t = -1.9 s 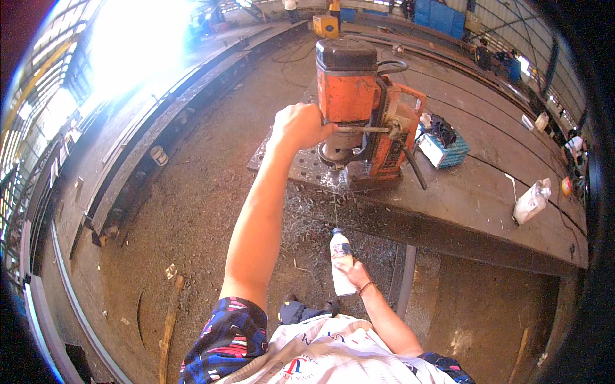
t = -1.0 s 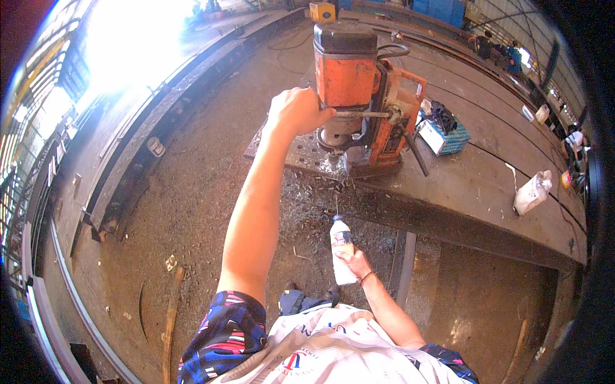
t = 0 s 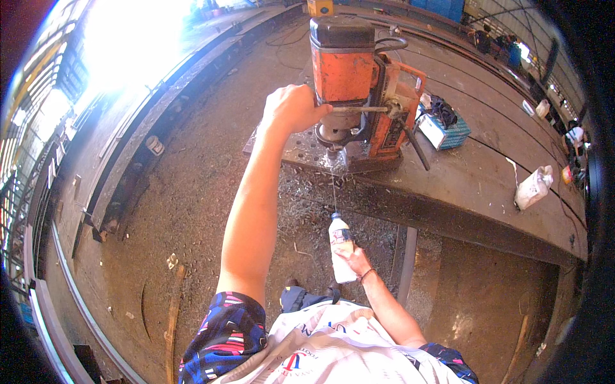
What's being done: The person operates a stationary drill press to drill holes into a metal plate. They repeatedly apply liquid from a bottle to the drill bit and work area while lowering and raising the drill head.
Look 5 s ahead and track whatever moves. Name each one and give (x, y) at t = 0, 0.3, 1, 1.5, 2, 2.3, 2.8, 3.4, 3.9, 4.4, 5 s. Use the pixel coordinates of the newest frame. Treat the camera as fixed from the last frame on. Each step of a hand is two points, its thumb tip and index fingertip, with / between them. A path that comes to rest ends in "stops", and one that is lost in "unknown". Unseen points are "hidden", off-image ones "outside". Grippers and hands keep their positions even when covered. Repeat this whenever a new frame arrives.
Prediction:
drill feed handle with black grip: (347, 109) (347, 110) (346, 110) (342, 108) (339, 104) (343, 102) (358, 115) (399, 134) (402, 130) (369, 125) (348, 124)
left hand: (330, 109)/(309, 109) (329, 109)/(308, 110) (327, 113)/(308, 115) (326, 108)/(304, 111) (325, 106)/(304, 105) (331, 101)/(308, 101) (350, 124)/(346, 107) (390, 153)/(386, 141) (401, 139)/(388, 128) (362, 119)/(348, 110) (330, 115)/(306, 119)

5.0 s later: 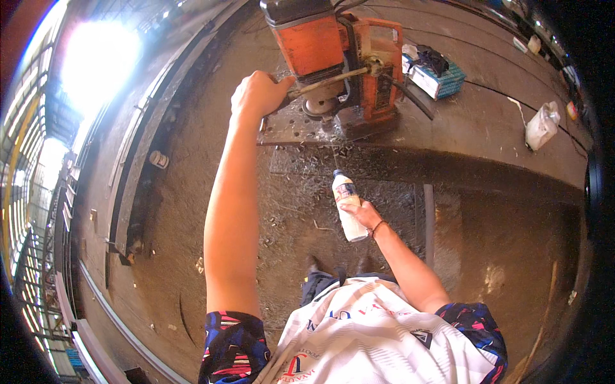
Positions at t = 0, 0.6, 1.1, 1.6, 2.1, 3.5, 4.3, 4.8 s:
right hand: (343, 208)/(343, 206) (341, 208)/(342, 210) (343, 209)/(343, 206) (341, 209)/(341, 208) (339, 209)/(339, 207) (338, 212)/(337, 209) (333, 216)/(334, 203) (332, 216)/(333, 210)

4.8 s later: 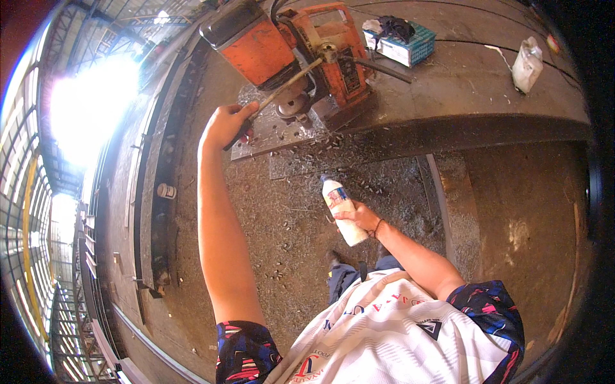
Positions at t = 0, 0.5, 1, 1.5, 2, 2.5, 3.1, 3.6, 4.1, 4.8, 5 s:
plastic bottle with blue cap: (342, 210) (344, 209) (351, 211) (349, 209) (352, 212) (358, 223) (351, 208) stops
left hand: (257, 104)/(250, 122) (256, 106)/(250, 123) (258, 106)/(251, 122) (253, 103)/(241, 110) (350, 192)/(347, 182) (358, 191)/(357, 184) (267, 102)/(249, 89) (248, 97)/(239, 110) (253, 103)/(242, 114) stops
right hand: (336, 217)/(335, 210) (343, 223)/(358, 180) (344, 224)/(358, 182) (343, 222)/(367, 179) (338, 222)/(362, 171) (340, 215)/(367, 167) (342, 215)/(349, 204) (345, 212)/(350, 207) (346, 209)/(349, 203) stops

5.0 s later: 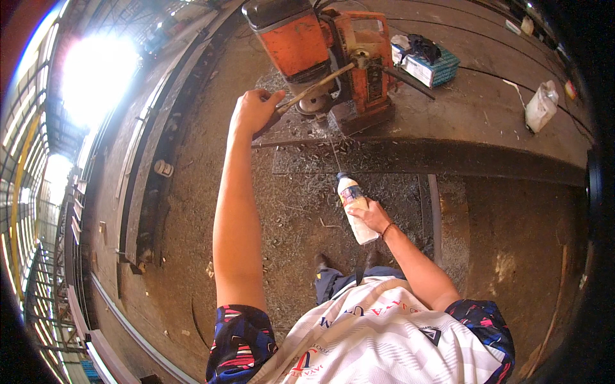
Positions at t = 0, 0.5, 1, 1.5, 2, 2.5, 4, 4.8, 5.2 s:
plastic bottle with blue cap: (357, 208) (356, 208) (355, 210) (355, 210) (357, 201) (325, 199) (318, 197) stops
drill feed handle with black grip: (304, 94) (305, 94) (304, 95) (303, 97) (300, 99) (300, 99) (316, 98) stops
left hand: (284, 93)/(269, 100) (284, 93)/(270, 103) (283, 94)/(268, 103) (281, 95)/(268, 102) (304, 157)/(279, 151) (327, 201)/(335, 201) (317, 188)/(331, 198) (315, 187)/(331, 197) unknown
right hand: (351, 212)/(353, 205) (350, 212)/(354, 204) (350, 213)/(353, 209) (351, 213)/(352, 210) (351, 206)/(355, 196) (306, 149)/(315, 137) (257, 122)/(273, 116) stops

